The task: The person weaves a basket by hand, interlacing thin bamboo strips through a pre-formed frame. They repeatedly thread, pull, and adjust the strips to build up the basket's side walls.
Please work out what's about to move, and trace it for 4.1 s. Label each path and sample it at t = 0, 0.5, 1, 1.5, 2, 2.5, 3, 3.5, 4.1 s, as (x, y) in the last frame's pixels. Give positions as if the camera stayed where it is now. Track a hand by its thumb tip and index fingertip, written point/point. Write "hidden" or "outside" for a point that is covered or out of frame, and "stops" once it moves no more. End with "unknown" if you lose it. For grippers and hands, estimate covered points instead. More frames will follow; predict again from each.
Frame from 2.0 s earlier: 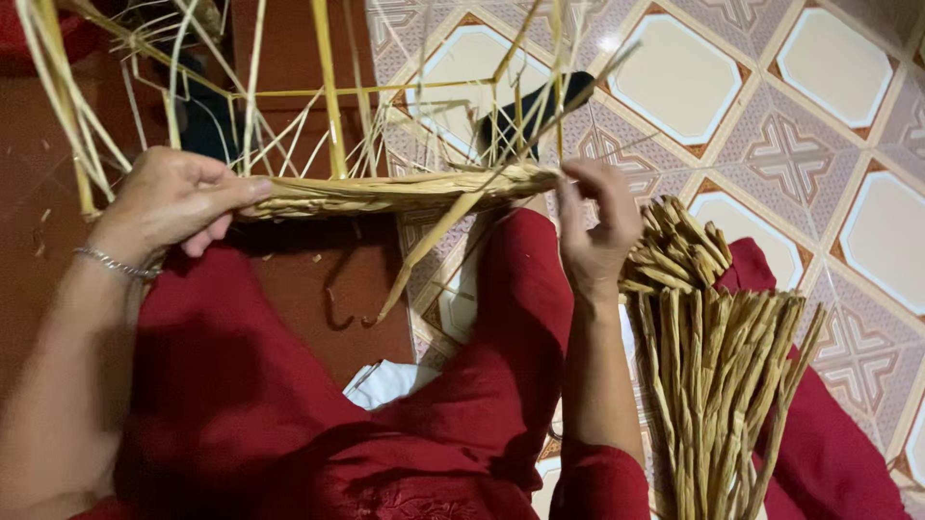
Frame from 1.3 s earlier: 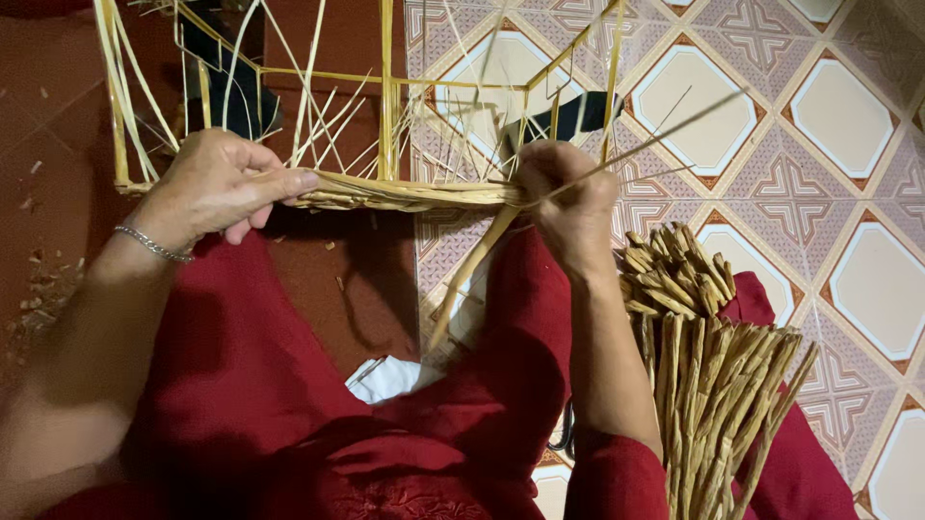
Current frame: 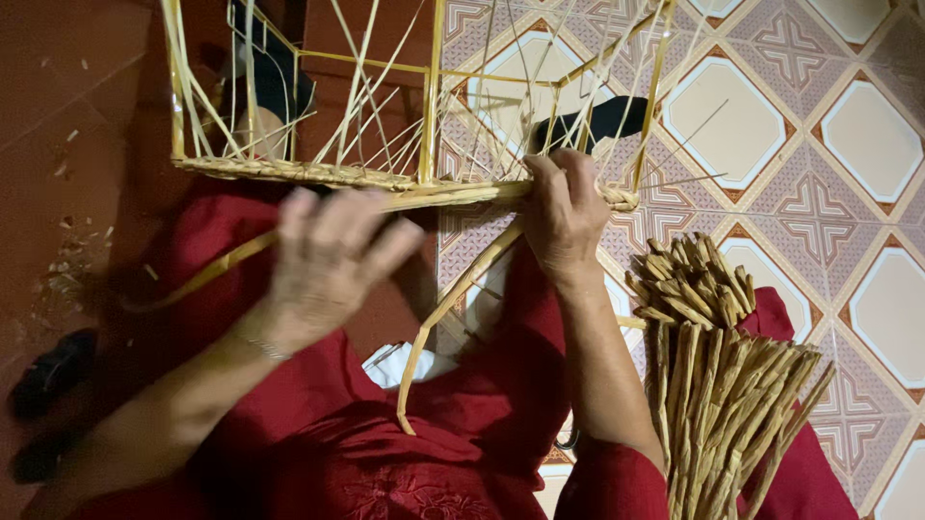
partly woven basket frame: (419, 108) (563, 47) (546, 9) outside outside outside (10, 14) outside outside
left hand: (384, 236)/(407, 218) (595, 137)/(607, 125) (595, 107)/(588, 125) (607, 108)/(613, 105) (367, 77)/(369, 46) (128, 92)/(110, 65) (80, 150)/(74, 139) outside (74, 163)/(68, 152)
right hand: (535, 166)/(532, 151) (657, 150)/(653, 125) (676, 98)/(684, 83) (623, 89)/(632, 75) (444, 90)/(444, 83) (224, 44)/(232, 3) (157, 112)/(118, 80) (109, 146)/(102, 137) (71, 164)/(59, 157)

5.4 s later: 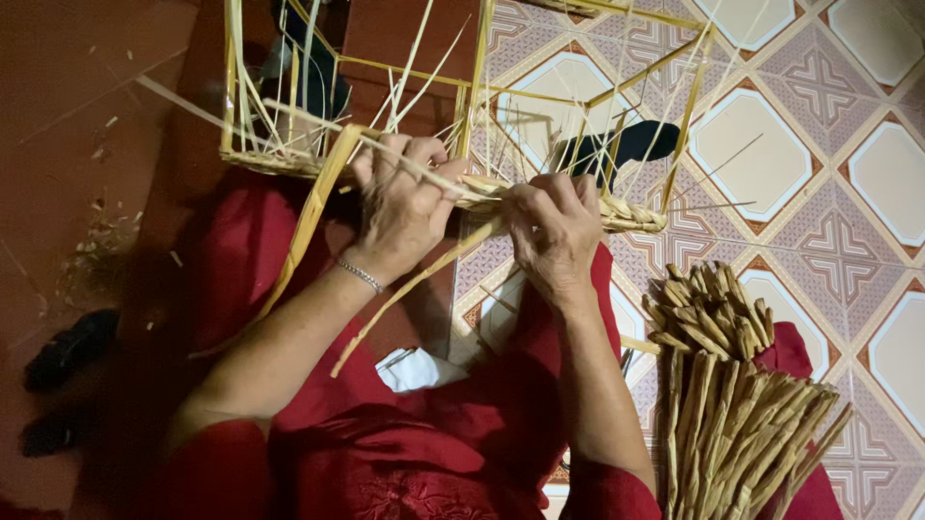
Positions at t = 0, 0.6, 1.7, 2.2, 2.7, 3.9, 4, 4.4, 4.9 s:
partly woven basket frame: (462, 113) (430, 91) (412, 96) (412, 94) (460, 137) (418, 179) (419, 178) (429, 162) (420, 160)
left hand: (465, 186)/(464, 167) (409, 165)/(402, 150) (398, 155)/(394, 146) (329, 221)/(339, 205) (350, 344)/(353, 327) (444, 269)/(445, 248) (438, 274)/(439, 265) (431, 304)/(450, 291) (353, 267)/(349, 258)
right hand: (504, 203)/(512, 193) (487, 159)/(491, 154) (458, 169)/(457, 166) (461, 146)/(463, 144) (518, 195)/(549, 179) (459, 283)/(456, 275) (459, 277)/(457, 270) (454, 248)/(451, 245) (439, 247)/(441, 258)

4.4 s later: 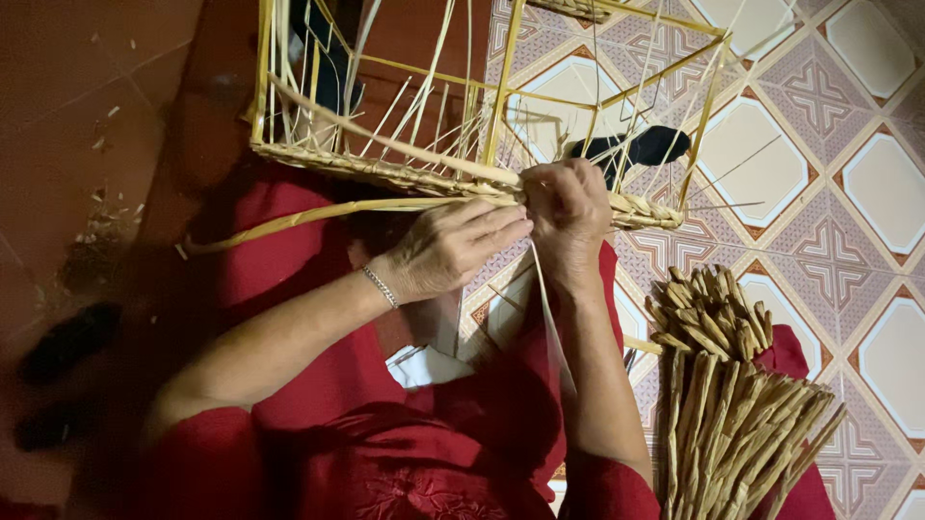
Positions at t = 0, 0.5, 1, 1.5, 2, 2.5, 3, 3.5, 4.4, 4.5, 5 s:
partly woven basket frame: (484, 110) (478, 106) (473, 110) (525, 102) (582, 125) (562, 118) (562, 118) (562, 118) (601, 74) (600, 77) (584, 83)
long dried straw strand: hidden hidden hidden hidden (798, 376) (767, 388) (613, 252) (418, 196) (468, 120) (456, 118) (410, 129)
left hand: (504, 236)/(526, 220) (430, 193)/(426, 184) (410, 170)/(386, 174) (497, 147)/(476, 144) (546, 177)/(532, 174) (624, 287)/(632, 280) (595, 223)/(606, 205) (376, 54)/(371, 32) (673, 129)/(683, 115) (667, 134)/(677, 122) (633, 136)/(631, 134)
right hand: (528, 181)/(527, 176) (520, 173)/(520, 187) (516, 164)/(539, 144) (677, 289)/(686, 284) (780, 374)/(786, 378) (762, 342)/(769, 345) (634, 306)/(659, 268) (647, 229)/(653, 200) (665, 160)/(675, 151) (665, 160)/(677, 152) (660, 153)/(670, 147)

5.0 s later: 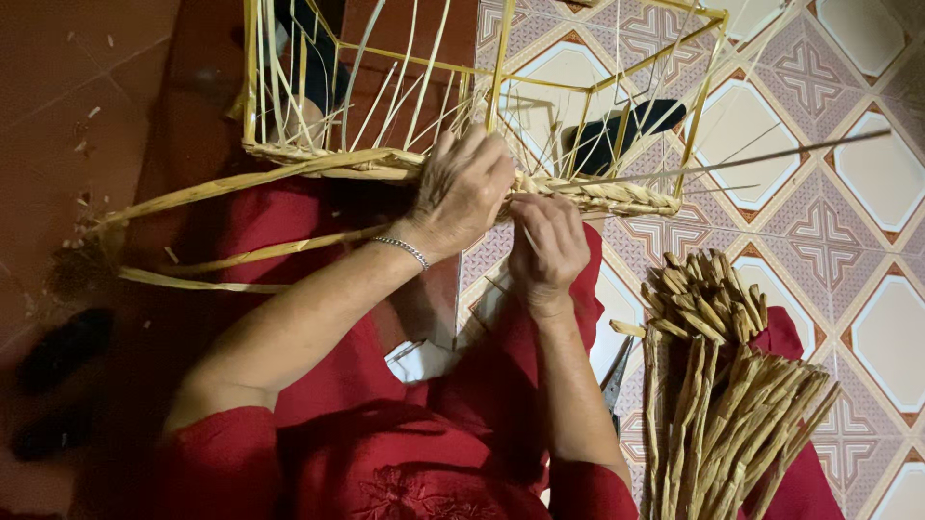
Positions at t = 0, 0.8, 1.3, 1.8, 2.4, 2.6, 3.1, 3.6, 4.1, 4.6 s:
partly woven basket frame: (477, 101) (479, 95) (487, 85) (475, 85) (478, 98) (479, 99) (482, 98) (485, 90) (496, 72) (500, 76)
long dried straw strand: (224, 186) (271, 224) (243, 192) (237, 207) (221, 216) (233, 218) (222, 245) (221, 254) (248, 233) (269, 248)
left hand: (500, 175)/(497, 174) (446, 201)/(446, 196) (455, 140)/(427, 116) (450, 187)/(450, 170) (459, 161)/(467, 153) (475, 153)/(473, 146) (471, 128)/(473, 65) (467, 134)/(459, 84) (481, 123)/(492, 95) (486, 114)/(490, 65)
right hand: (515, 202)/(518, 199) (512, 169)/(515, 149) (526, 164)/(533, 143) (507, 146)/(518, 128) (500, 149)/(512, 137) (511, 142)/(530, 124) (478, 153)/(489, 165) (484, 145)/(493, 149) (525, 102)/(536, 39) (606, 57)/(596, 53)

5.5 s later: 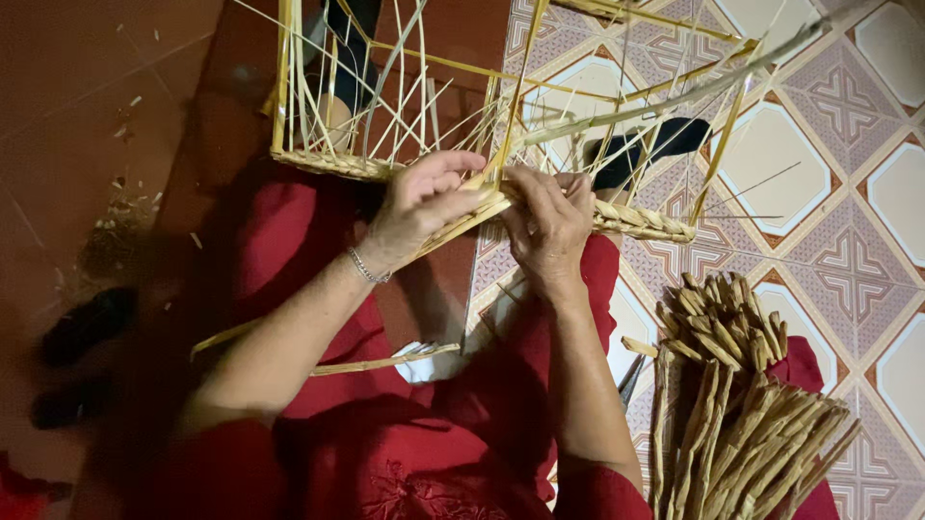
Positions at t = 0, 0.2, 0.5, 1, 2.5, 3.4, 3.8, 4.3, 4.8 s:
partly woven basket frame: (503, 116) (500, 116) (508, 115) (512, 125) (528, 121) (513, 131) (512, 104) (505, 124) (513, 122)
long dried straw strand: (238, 332) (223, 340) (393, 261) (409, 258) (409, 258) (409, 258) (409, 258) (395, 257) (281, 259)
left hand: (473, 197)/(480, 165) (484, 185)/(485, 175) (448, 185)/(443, 186) (435, 169)/(441, 181) (414, 186)/(426, 188) (319, 220)/(335, 218) (183, 158)/(235, 179) (400, 286)/(395, 231) (440, 234)/(439, 216)
right hand: (504, 207)/(512, 176) (505, 208)/(508, 186) (514, 208)/(519, 190) (597, 229)/(617, 209) (674, 233)/(712, 227) (663, 233)/(694, 224) (680, 213)/(713, 202) (585, 230)/(585, 218) (502, 197)/(499, 181)

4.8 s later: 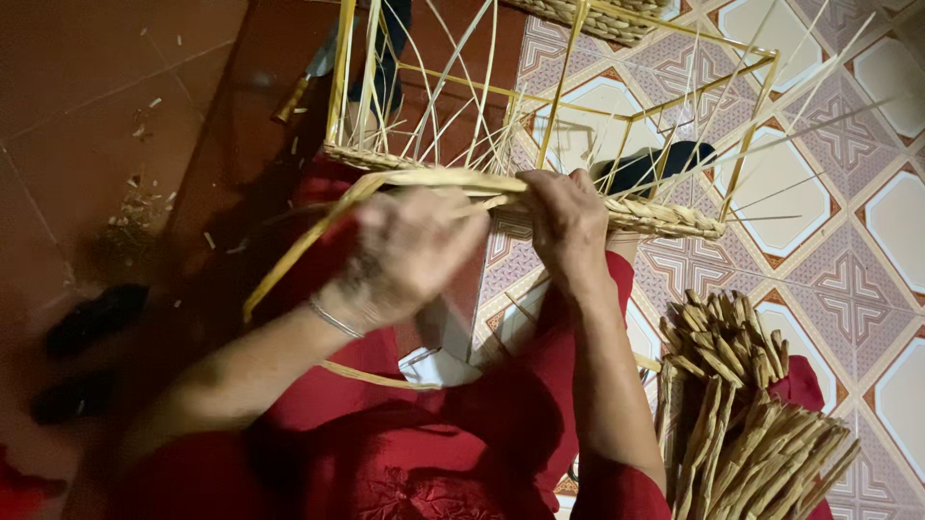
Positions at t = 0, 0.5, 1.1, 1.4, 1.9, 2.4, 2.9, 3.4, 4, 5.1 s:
partly woven basket frame: (538, 118) (545, 110) (552, 108) (551, 110) (557, 111) (550, 106) (545, 112) (558, 126) (546, 107) (557, 95)
long dried straw strand: (311, 238) (376, 212) (381, 261) (356, 234) (359, 234) (319, 282) (210, 188) (279, 212) (262, 203) (261, 214)
left hand: (472, 214)/(473, 196) (497, 148)/(475, 147) (511, 220)/(532, 209) (478, 197)/(496, 149) (469, 195)/(497, 156) (417, 262)/(443, 215) (365, 171)/(351, 174) (466, 272)/(459, 229) (440, 216)/(421, 195) (497, 153)/(506, 158)
right hand: (525, 188)/(524, 172) (547, 187)/(548, 174) (538, 169)/(544, 160) (534, 178)/(530, 171) (538, 183)/(540, 174) (559, 144)/(554, 140) (540, 163)/(544, 161) (531, 167)/(597, 134) (528, 202)/(517, 167) (532, 159)/(531, 145)

